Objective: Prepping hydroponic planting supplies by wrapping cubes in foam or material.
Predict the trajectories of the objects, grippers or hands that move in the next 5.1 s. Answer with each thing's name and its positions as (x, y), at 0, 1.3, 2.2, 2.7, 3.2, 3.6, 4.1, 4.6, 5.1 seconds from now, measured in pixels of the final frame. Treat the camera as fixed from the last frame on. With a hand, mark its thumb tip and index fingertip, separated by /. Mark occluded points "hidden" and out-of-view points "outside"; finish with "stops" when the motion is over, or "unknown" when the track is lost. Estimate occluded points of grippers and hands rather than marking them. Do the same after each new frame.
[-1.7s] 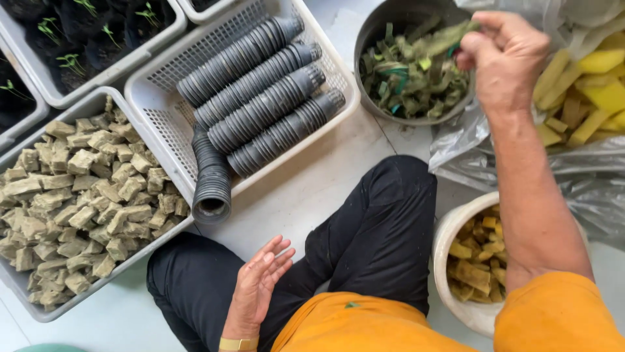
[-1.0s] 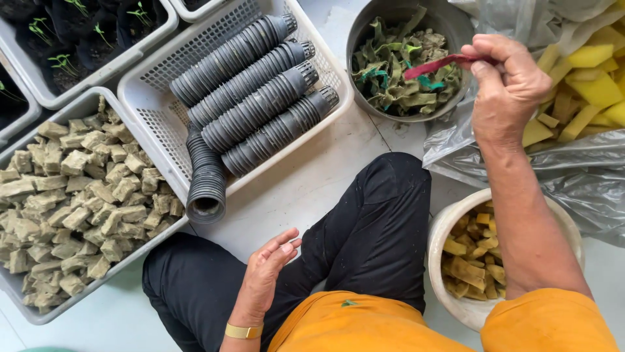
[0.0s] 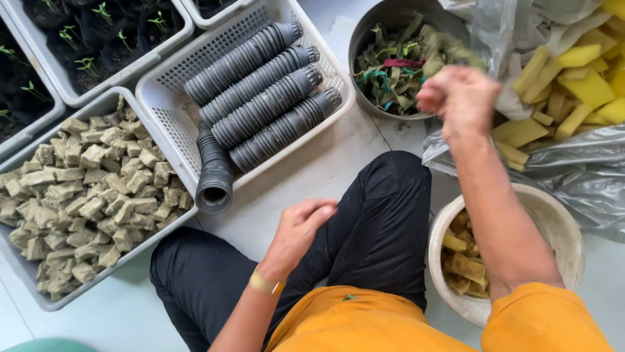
olive green fabric strip: (457, 51) (431, 98) (396, 158) (327, 178) (326, 190) (367, 196) (333, 200) (344, 233) (342, 236)
left hand: (330, 211)/(336, 205) (431, 65)/(428, 73) (400, 163)/(408, 160) (313, 158)/(319, 155) (298, 158)/(302, 157) (309, 195)/(320, 205) (324, 195)/(330, 181) (345, 214)/(353, 205) (346, 207)/(353, 206)
right hand: (438, 74)/(439, 70) (450, 119)/(454, 112) (404, 185)/(408, 173) (355, 216)/(355, 205) (359, 219)/(358, 209) (382, 210)/(381, 198) (354, 233)/(347, 220) (370, 207)/(369, 200) (361, 214)/(357, 206)

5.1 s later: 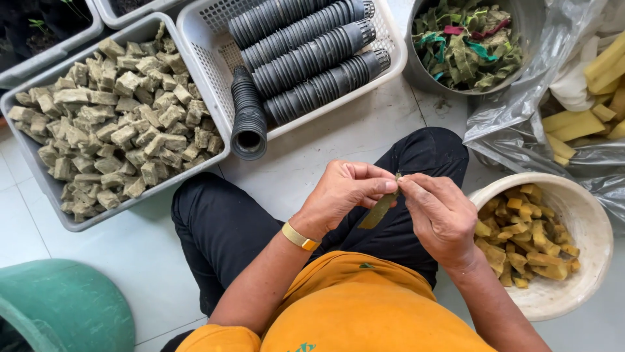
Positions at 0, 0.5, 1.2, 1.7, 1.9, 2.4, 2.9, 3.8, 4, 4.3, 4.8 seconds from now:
olive green fabric strip: (380, 208) (389, 201) (365, 199) (347, 193) (334, 193) (336, 195) (346, 179) (339, 196) (327, 198) (326, 193) (321, 184)
left hand: (388, 180)/(394, 182) (397, 194)/(403, 189) (373, 187)/(378, 171) (346, 185)/(348, 167) (333, 185)/(335, 169) (332, 184)/(335, 169) (347, 177)/(344, 157) (330, 171)/(340, 164) (329, 171)/(340, 162) (332, 169)/(339, 163) (328, 170)/(336, 168)
right hand: (407, 189)/(406, 179) (423, 178)/(420, 175) (382, 183)/(387, 172) (414, 110)/(406, 115) (373, 157)/(363, 161) (373, 139)/(383, 129) (358, 170)/(357, 168) (383, 132)/(380, 135) (375, 149)/(381, 112) (346, 170)/(352, 166) (352, 169)/(353, 159)

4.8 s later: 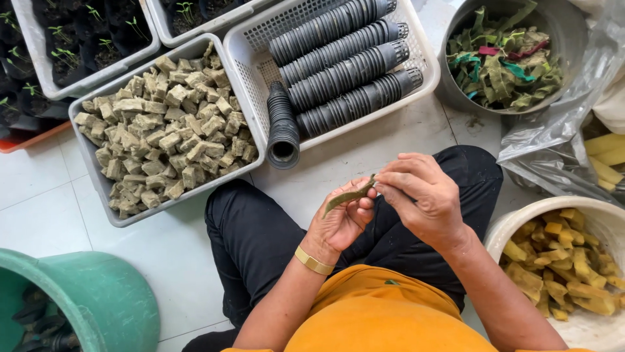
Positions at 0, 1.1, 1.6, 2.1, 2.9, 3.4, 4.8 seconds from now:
olive green fabric strip: (351, 196) (355, 191) (363, 194) (382, 203) (464, 215) (574, 337) (564, 313)
left hand: (358, 183)/(366, 182) (361, 185)/(369, 179) (362, 178)/(363, 173) (371, 185)/(374, 179) (429, 206)/(434, 197) (428, 219)/(430, 215) (460, 232)/(461, 228)
right hand: (382, 183)/(384, 173) (391, 175)/(399, 177) (384, 189)/(387, 189) (391, 185)/(386, 175) (466, 222)/(461, 213) (567, 302)/(564, 293) (567, 298)/(561, 287)

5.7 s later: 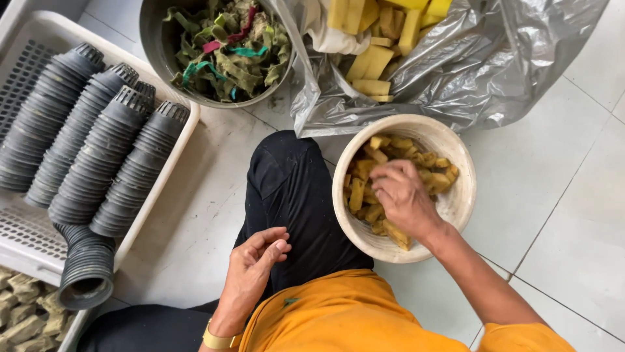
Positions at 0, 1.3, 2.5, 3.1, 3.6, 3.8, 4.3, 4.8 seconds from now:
olive green fabric strip: hidden (436, 196) hidden hidden hidden hidden hidden (355, 231)
dark green fabric scrap: hidden (391, 181) (302, 133) hidden hidden hidden hidden hidden
yellow foam strip: hidden hidden hidden (392, 232) (392, 232) (392, 232) (380, 230) (296, 203)
left hand: (282, 242)/(286, 229) (279, 248)/(282, 234) (289, 138)/(299, 148) (257, 154)/(260, 146) (304, 231)/(302, 213) (318, 238)/(317, 220) (347, 233)/(341, 223) (289, 209)/(304, 205)
right hand: (378, 194)/(375, 192) (421, 207)/(417, 205) (415, 212)/(409, 205) (443, 202)/(438, 192) (444, 199)/(438, 196) (405, 225)/(401, 227) (383, 261)/(379, 250) (361, 237)/(354, 228)

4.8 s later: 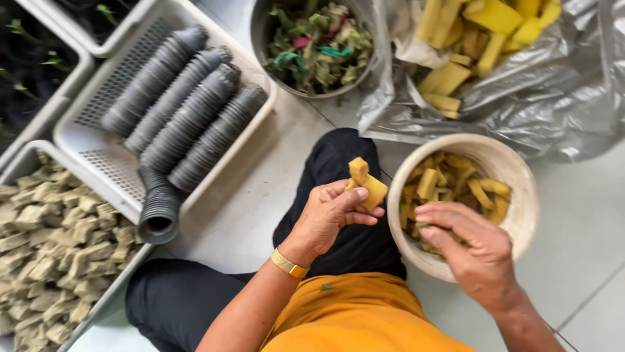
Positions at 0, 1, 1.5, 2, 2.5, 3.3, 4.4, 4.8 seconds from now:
olive green fabric strip: (422, 225) (396, 211) (385, 210) (372, 208) (357, 226) (342, 214) (227, 247) (207, 264)
yellow foam strip: (367, 186) (395, 188) (375, 203) (362, 201) (353, 209) (328, 211) (221, 250) (201, 265)
left hand: (361, 189)/(373, 189) (380, 208)/(388, 191) (362, 215)/(364, 203) (344, 225)/(343, 213) (333, 223)/(338, 208) (327, 228)/(328, 217) (220, 258)/(225, 237) (194, 269)/(202, 262)
right hand: (427, 233)/(422, 222) (402, 218)/(395, 206) (371, 223)/(370, 211) (380, 215)/(379, 201) (378, 220)/(375, 206) (349, 219)/(343, 205) (233, 248)/(226, 234) (212, 260)/(195, 237)

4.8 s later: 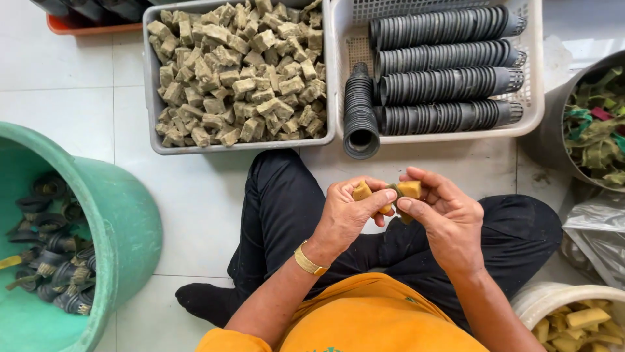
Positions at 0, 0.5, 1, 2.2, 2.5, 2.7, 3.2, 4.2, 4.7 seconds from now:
olive green fabric strip: (398, 198) (312, 188) (289, 177) stops
yellow foam strip: (387, 194) (294, 179) (277, 178) stops
rockwool cube: hidden hidden hidden hidden hidden hidden (284, 85) (299, 55) (286, 53)
left hand: (390, 193)/(393, 193) (300, 180)/(302, 178) (277, 178)/(281, 173) stops
right hand: (407, 200)/(409, 171) (345, 140)/(340, 132) (313, 78)/(307, 72) (306, 72)/(307, 54) (294, 71)/(282, 62) (283, 97)/(285, 81) (288, 90)/(285, 75) (306, 49)/(302, 47) (295, 49)/(287, 41)

